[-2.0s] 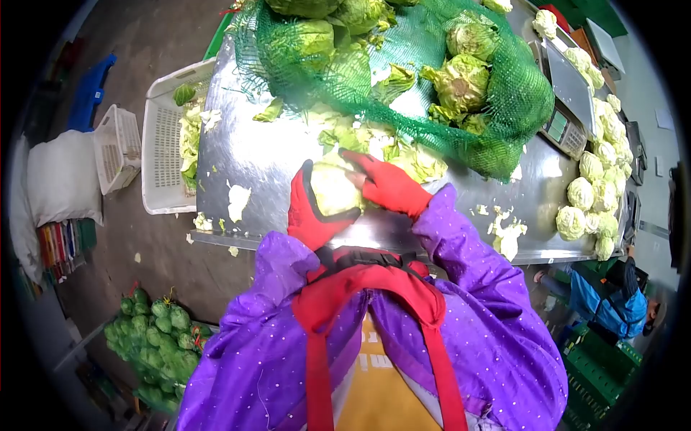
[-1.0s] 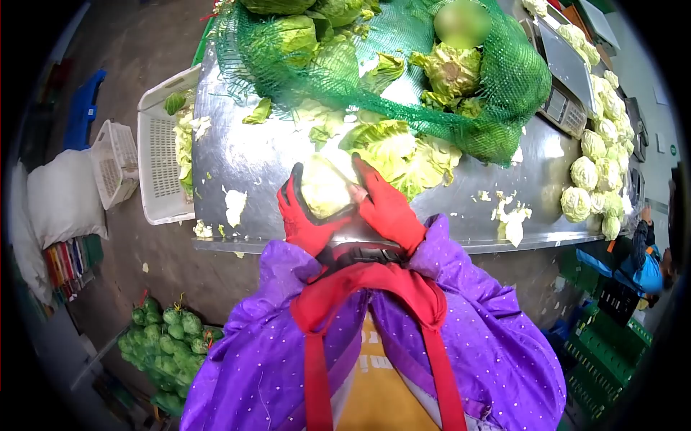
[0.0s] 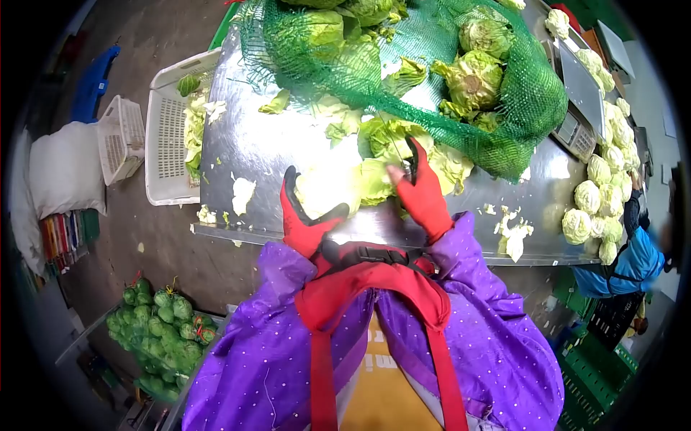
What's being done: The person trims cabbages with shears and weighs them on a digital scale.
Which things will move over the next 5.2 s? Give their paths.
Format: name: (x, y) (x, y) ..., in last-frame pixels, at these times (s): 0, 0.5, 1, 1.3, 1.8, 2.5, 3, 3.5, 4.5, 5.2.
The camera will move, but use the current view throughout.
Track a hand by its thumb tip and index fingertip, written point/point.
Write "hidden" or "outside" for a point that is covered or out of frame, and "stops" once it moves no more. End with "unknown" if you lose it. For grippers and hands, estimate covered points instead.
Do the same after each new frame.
pale trimmed cabbage: (327, 190) (346, 182) (348, 179) (374, 185) (364, 173) (364, 172) (365, 180) (353, 184) (369, 191) (359, 194)
curved trimming knife: (408, 168) (385, 156) (372, 175) (393, 147) (394, 159) (439, 172) (381, 180) (394, 178) (389, 163) (380, 196)
left hand: (344, 214)/(291, 172) (363, 215)/(313, 163) (368, 201)/(320, 154) (381, 217)/(344, 157) (371, 206)/(336, 150) (376, 205)/(330, 144) (382, 209)/(338, 154) (365, 216)/(313, 164) (372, 221)/(347, 159) (366, 225)/(326, 170)
right hand: (389, 167)/(412, 141) (384, 161)/(388, 153) (378, 184)/(378, 152) (397, 152)/(398, 145) (393, 171)/(398, 150) (434, 175)/(446, 155) (385, 191)/(392, 161) (399, 194)/(401, 172) (383, 171)/(385, 156) (388, 210)/(386, 171)

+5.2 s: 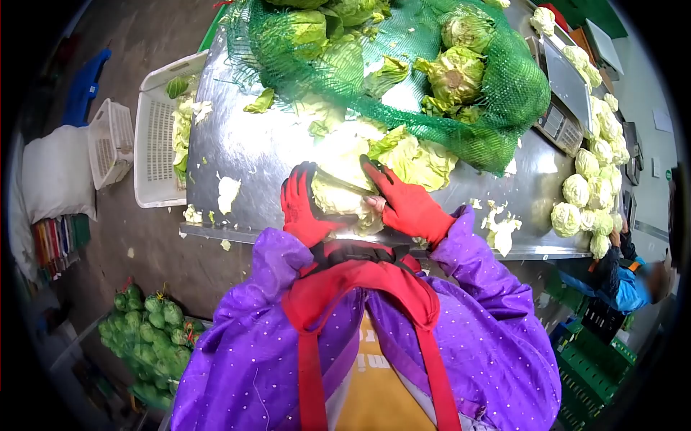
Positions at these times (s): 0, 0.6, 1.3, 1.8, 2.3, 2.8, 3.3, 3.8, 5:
pale trimmed cabbage: (341, 190) (348, 178) (338, 200) (321, 199) (279, 210) (274, 202) (289, 183) (306, 184) (339, 154)
curved trimming knife: (362, 190) (371, 154) (371, 172) (356, 147) (382, 134) (308, 144) (331, 151) (353, 182) hidden
pile of loose cabbage leaves: (410, 157) (410, 157) (410, 157) (410, 157) (353, 158) (393, 145) stops
left hand: (349, 220)/(309, 166) (349, 206)/(320, 152) (337, 237)/(317, 175) (319, 234)/(297, 176) (295, 239)/(248, 195) (280, 223)/(243, 183) (244, 191)/(270, 168) (318, 200)/(270, 166) (350, 176)/(318, 126)
right hand: (370, 203)/(367, 165) (375, 161)/(378, 141) (354, 181)/(371, 155) (343, 162)/(346, 154) (360, 151)/(379, 119) (299, 169)/(300, 163) (320, 174)/(313, 141) (350, 195)/(349, 175) (360, 170)/(367, 158)

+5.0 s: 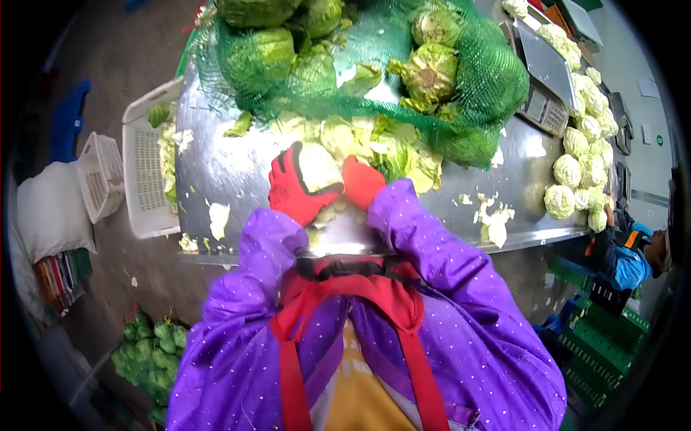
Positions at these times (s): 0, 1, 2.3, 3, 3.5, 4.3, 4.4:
pale trimmed cabbage: (320, 170) (290, 189) (293, 228) (298, 228) (404, 169) (503, 167) (504, 171)
curved trimming knife: hidden (311, 156) (293, 198) (329, 176) (491, 205) (569, 187) (568, 199)
left hand: (333, 190)/(295, 145) (297, 220)/(254, 178) (314, 231)/(311, 213) (310, 217)/(316, 199) (438, 202)/(439, 175) (534, 159)/(541, 172) (537, 163)/(545, 173)
right hand: (345, 181)/(350, 168) (317, 164)/(314, 153) (304, 229)/(300, 199) (329, 202)/(315, 190) (487, 208)/(486, 184) (553, 208)/(570, 185) (552, 212)/(571, 186)

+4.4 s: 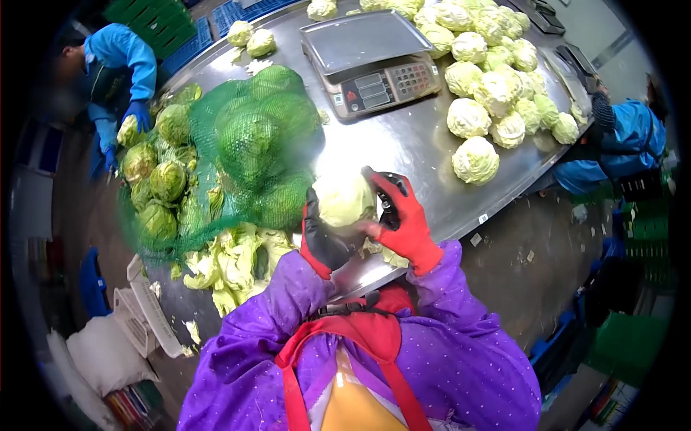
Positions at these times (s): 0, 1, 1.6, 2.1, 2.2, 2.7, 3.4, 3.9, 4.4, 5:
pale trimmed cabbage: (343, 198) (351, 209) (318, 216) (363, 131) (411, 94) (495, 55) (453, 16) stops
curved trimming knife: (378, 192) (433, 205) (379, 224) (466, 213) (486, 204) (543, 168) (481, 54) (441, 60) (435, 74) (486, 46)
digital scale: (369, 60) (369, 60) (369, 60) (369, 60) (369, 60) (369, 60) (369, 60) (371, 58) (367, 68) (395, 60)
left hand: (307, 191)/(348, 181) (313, 215)/(354, 203) (265, 231)/(314, 214) (360, 139)/(366, 123) (421, 88)/(423, 80) (510, 42)/(497, 36) (282, 78)/(285, 74) (302, 81)/(311, 81) (296, 88)/(307, 87) (358, 106)/(359, 109)
right hand: (357, 226)/(369, 174) (424, 198)/(411, 206) (360, 239)/(362, 210) (456, 215)/(442, 206) (478, 204)/(465, 196) (539, 168)/(530, 165) (474, 56)/(467, 55) (434, 50)/(431, 63) (430, 61)/(423, 67) (484, 38)/(466, 44)

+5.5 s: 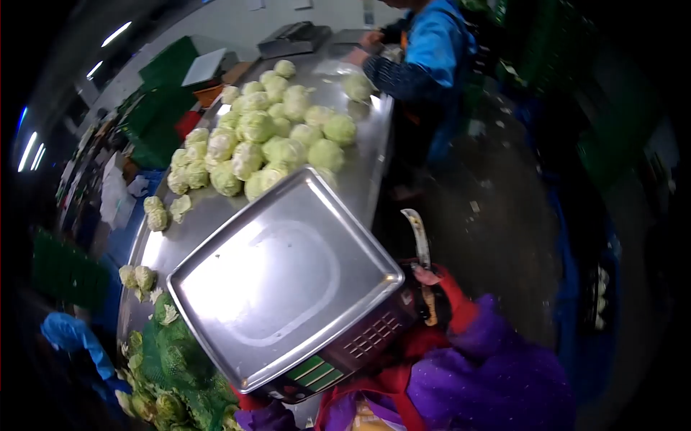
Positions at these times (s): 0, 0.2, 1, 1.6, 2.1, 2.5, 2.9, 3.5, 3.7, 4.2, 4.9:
curved trimming knife: (423, 262) (490, 291) (503, 291) (389, 322) (402, 337) (415, 351) (428, 366) outside (299, 426) outside outside
digital scale: (297, 289) (384, 295) (444, 331) (365, 358) hidden hidden hidden hidden hidden hidden hidden
left hand: (199, 326)/(201, 313) (253, 330)/(255, 318) (414, 386)/(413, 386) (324, 368)/(318, 368) (330, 348)/(326, 348) (350, 374)/(348, 375) outside (269, 430)/(250, 427) outside outside outside
right hand: (415, 269)/(403, 267) (487, 290)/(480, 292) (505, 296)/(496, 301) (382, 325)/(379, 326) (371, 320)/(371, 318) (397, 332)/(397, 328) (417, 367)/(410, 361) outside outside/(294, 426) outside outside

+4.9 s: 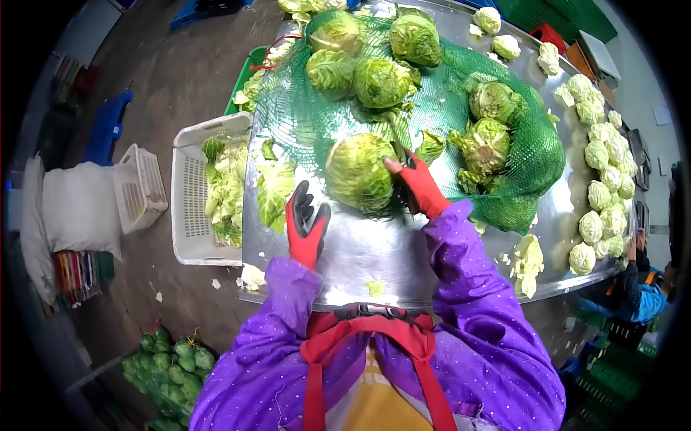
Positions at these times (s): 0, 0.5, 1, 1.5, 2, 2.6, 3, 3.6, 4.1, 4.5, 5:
curved trimming knife: (402, 162) (388, 222) (383, 260) (357, 273) (339, 242) (386, 245) (343, 231) (340, 187) (362, 225) (337, 201) (322, 226)
green leafy cabbage: (362, 171) (345, 219) (317, 263) (319, 262) (309, 264) (325, 262) (323, 247) (317, 229) (317, 237) (327, 233) (322, 237)
left hand: (326, 210)/(304, 187) (341, 258)/(305, 227) (328, 288)/(289, 243) (329, 278)/(283, 238) (305, 287)/(273, 240) (324, 279)/(286, 236) (322, 265)/(281, 234) (307, 235)/(290, 216) (317, 256)/(274, 225) (327, 256)/(283, 219) (318, 248)/(289, 220)
right hand: (385, 162)/(389, 151) (375, 238)/(389, 203) (370, 277)/(376, 268) (359, 286)/(361, 268) (342, 258)/(341, 251) (378, 266)/(381, 246) (333, 247)/(340, 217) (337, 197)/(341, 186) (354, 236)/(360, 204) (339, 209)/(339, 191) (330, 232)/(326, 202)

